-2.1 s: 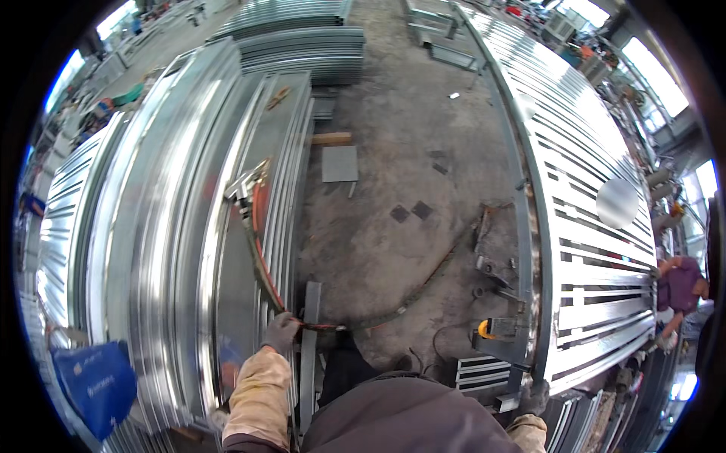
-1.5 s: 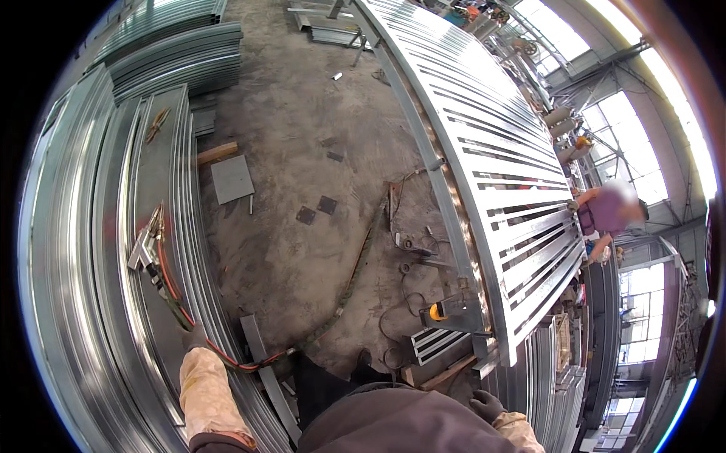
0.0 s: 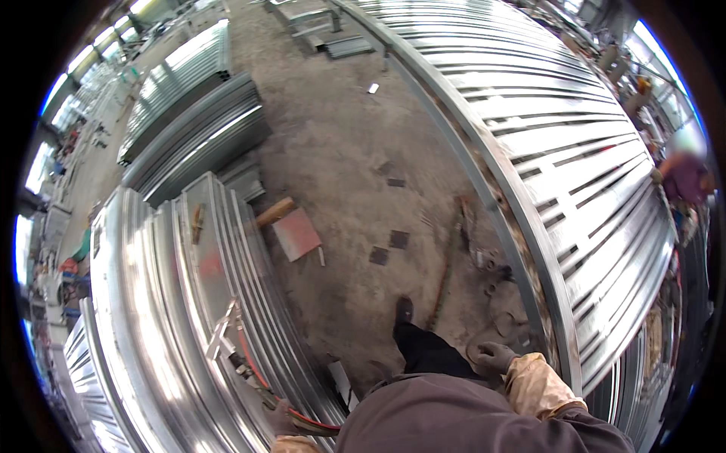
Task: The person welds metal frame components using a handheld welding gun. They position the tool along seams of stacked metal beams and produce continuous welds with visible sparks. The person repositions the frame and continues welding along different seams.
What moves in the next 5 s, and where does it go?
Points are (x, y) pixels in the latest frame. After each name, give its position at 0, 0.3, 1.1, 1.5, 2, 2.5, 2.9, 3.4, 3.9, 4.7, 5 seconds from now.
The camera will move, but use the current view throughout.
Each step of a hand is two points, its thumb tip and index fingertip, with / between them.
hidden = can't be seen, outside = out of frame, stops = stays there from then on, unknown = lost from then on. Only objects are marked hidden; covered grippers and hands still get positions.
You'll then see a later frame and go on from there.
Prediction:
silver handheld welding gun with hose: (223, 337) (269, 216) (413, 101) (383, 11) hidden hidden outside outside outside hidden hidden
left hand: (282, 400)/(273, 396) (301, 341)/(284, 336) (315, 181)/(311, 166) (327, 114)/(326, 100) outside outside outside outside (334, 1)/(339, 0) outside/(325, 0) (330, 0)/(323, 3)
right hand: (479, 359)/(481, 346) (449, 261)/(446, 248) (386, 133)/(381, 107) (316, 21)/outside outside outside outside outside outside outside outside

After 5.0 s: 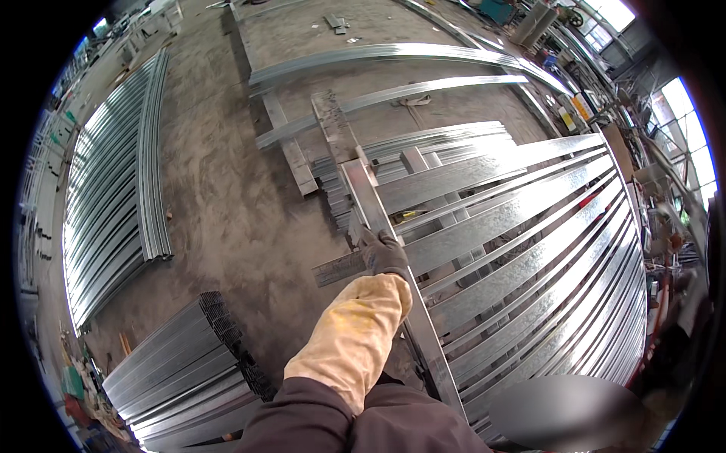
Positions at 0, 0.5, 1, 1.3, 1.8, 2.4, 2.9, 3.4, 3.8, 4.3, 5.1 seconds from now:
silver handheld welding gun with hose: hidden (504, 202) (443, 204) (440, 201) (441, 201) (441, 201) (441, 203) (443, 204) (442, 206) (445, 208) (445, 213)
left hand: (382, 231)/(359, 226) (375, 229)/(354, 227) (367, 233)/(348, 233) (369, 232)/(347, 231) (371, 233)/(352, 231) (373, 231)/(351, 230) (376, 229)/(355, 229) (377, 228)/(355, 227) (373, 230)/(351, 229) (371, 229)/(347, 231) (377, 227)/(352, 232)
right hand: (697, 285)/(684, 260) (507, 215)/(496, 210) (449, 213)/(437, 208) (444, 211)/(432, 204) (445, 211)/(434, 204) (443, 212)/(432, 207) (442, 213)/(431, 209) (444, 216)/(433, 208) (445, 218)/(431, 213) (447, 220)/(432, 213) (447, 225)/(433, 218)

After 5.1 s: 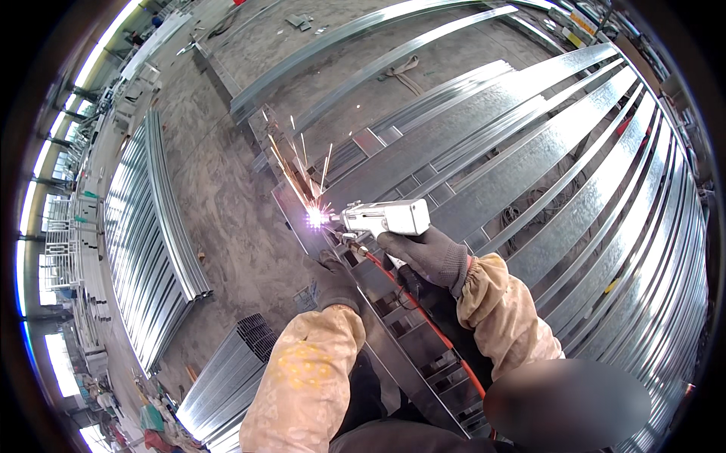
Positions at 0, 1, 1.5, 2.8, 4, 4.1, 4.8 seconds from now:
silver handheld welding gun with hose: (381, 220) (387, 225) (391, 228) (398, 238) (418, 253) stops
left hand: (325, 250)/(310, 257) (323, 253)/(311, 256) (322, 252)/(307, 255) (321, 251)/(314, 253) (321, 250)/(317, 252) (319, 252)/(319, 254) (321, 248)/(335, 252)
right hand: (381, 239)/(371, 230) (385, 247)/(378, 237) (390, 248)/(383, 242) (396, 258)/(387, 246) (421, 273)/(411, 260) stops

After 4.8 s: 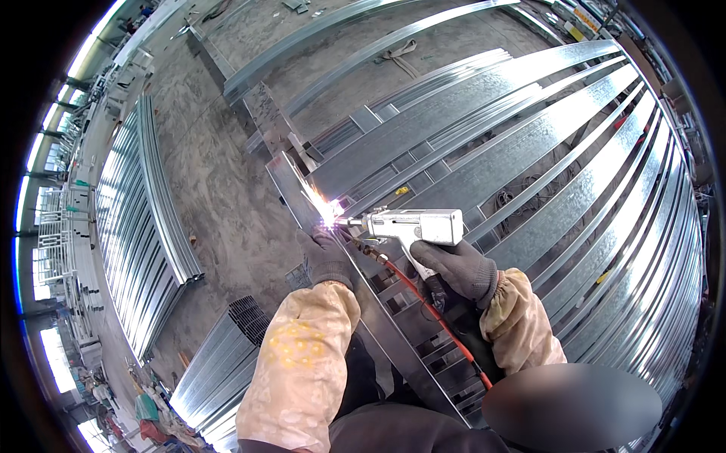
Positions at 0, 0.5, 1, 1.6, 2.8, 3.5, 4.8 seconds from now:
silver handheld welding gun with hose: (411, 229) (410, 232) (413, 234) (436, 250) (433, 256) (437, 262) (444, 273)
left hand: (314, 224)/(329, 228) (312, 228)/(311, 231) (317, 225)/(310, 226) (310, 227)/(310, 230) (310, 224)/(322, 227) (312, 223)/(325, 226) (307, 223)/(316, 222)
right hand: (415, 250)/(404, 235) (414, 252)/(403, 238) (419, 256)/(408, 241) (444, 269)/(428, 261) (437, 276)/(424, 266) (441, 282)/(428, 271) (449, 294)/(435, 278)

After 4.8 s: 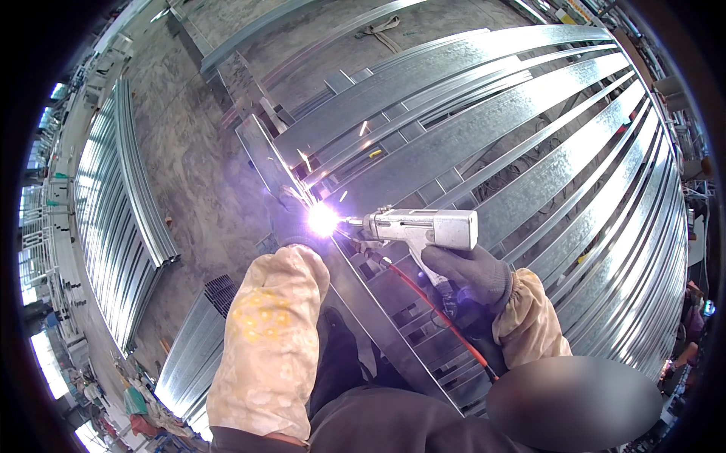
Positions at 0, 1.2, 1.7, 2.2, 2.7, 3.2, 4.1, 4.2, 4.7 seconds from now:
silver handheld welding gun with hose: (421, 232) (426, 243) (430, 247) (433, 252) (437, 255) (452, 268) (451, 273) stops
left hand: (278, 187)/(287, 187) (285, 190)/(297, 187) (309, 198)/(325, 199) (315, 201)/(332, 202) (292, 191)/(303, 192) (281, 188)/(274, 190) stops
right hand: (426, 254)/(411, 238) (434, 270)/(418, 250) (434, 271)/(424, 259) (440, 275)/(425, 260) (443, 281)/(427, 261) (459, 294)/(444, 279) (459, 298)/(444, 290) (460, 299)/(443, 291) (461, 304)/(446, 294)

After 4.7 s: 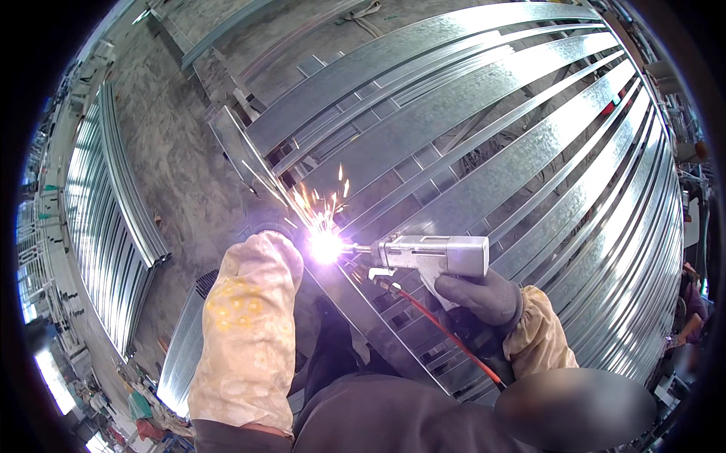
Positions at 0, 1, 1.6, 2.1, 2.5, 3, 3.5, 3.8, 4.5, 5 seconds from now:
silver handheld welding gun with hose: (430, 258) (450, 276) (447, 279) (449, 281) (450, 285) (453, 289) (456, 293) (456, 295) (461, 300) (464, 304)
right hand: (440, 285)/(425, 275) (463, 302)/(442, 277) (459, 305)/(438, 288) (458, 308)/(440, 289) (459, 311)/(442, 300) (463, 314)/(444, 303) (464, 318)/(451, 317) (465, 322)/(451, 320) (469, 328)/(457, 326) (473, 330)/(460, 325)

